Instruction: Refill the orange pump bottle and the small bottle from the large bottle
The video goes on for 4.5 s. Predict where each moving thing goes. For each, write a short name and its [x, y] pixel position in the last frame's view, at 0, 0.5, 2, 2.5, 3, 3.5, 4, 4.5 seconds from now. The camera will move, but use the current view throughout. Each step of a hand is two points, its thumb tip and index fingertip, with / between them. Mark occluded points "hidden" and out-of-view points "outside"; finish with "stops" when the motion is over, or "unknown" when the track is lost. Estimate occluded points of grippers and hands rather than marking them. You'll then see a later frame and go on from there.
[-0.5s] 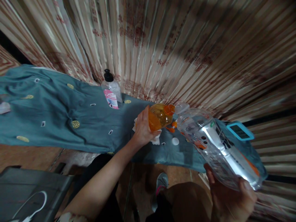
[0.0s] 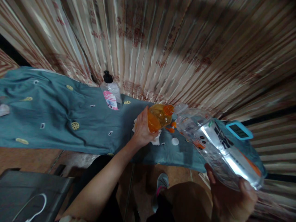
large clear bottle with silver and orange label: [218, 148] [217, 148] [218, 150] [222, 154] [226, 156] [227, 156] [228, 156] [230, 157]
right hand: [236, 174]/[230, 156] [235, 173]/[231, 157] [243, 182]/[239, 163] [252, 191]/[244, 164] [253, 189]/[246, 166] [258, 192]/[245, 167] [258, 193]/[245, 169] [258, 195]/[250, 174]

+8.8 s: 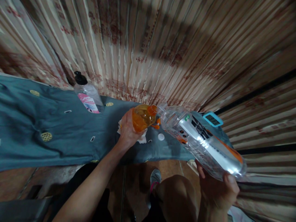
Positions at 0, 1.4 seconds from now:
right hand: [223, 168]/[220, 158] [225, 170]/[222, 152]

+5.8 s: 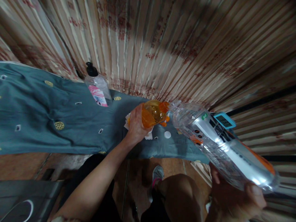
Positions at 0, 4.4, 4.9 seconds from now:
right hand: [244, 179]/[243, 163] [244, 180]/[240, 153] [244, 179]/[248, 150]

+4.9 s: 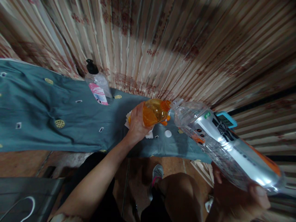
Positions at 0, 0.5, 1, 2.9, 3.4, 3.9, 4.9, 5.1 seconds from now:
orange translucent pump bottle: [150, 114] [150, 114] [149, 113] hidden [143, 113] [140, 128] stops
large clear bottle with silver and orange label: [227, 148] [218, 145] [210, 142] [199, 125] [181, 123] [133, 133] [97, 107] [96, 110]

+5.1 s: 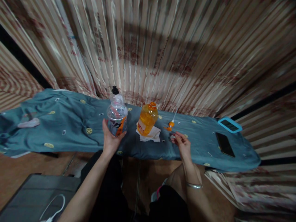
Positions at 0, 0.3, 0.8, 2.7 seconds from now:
orange pump head with tube: [171, 125] [171, 125] [168, 126] [158, 96]
left hand: [125, 132]/[106, 118] [145, 142]/[132, 122] [154, 128]/[140, 108] unknown
right hand: [174, 133]/[174, 132] [171, 126]/[174, 123] [163, 127]/[165, 122] [151, 105]/[154, 106]

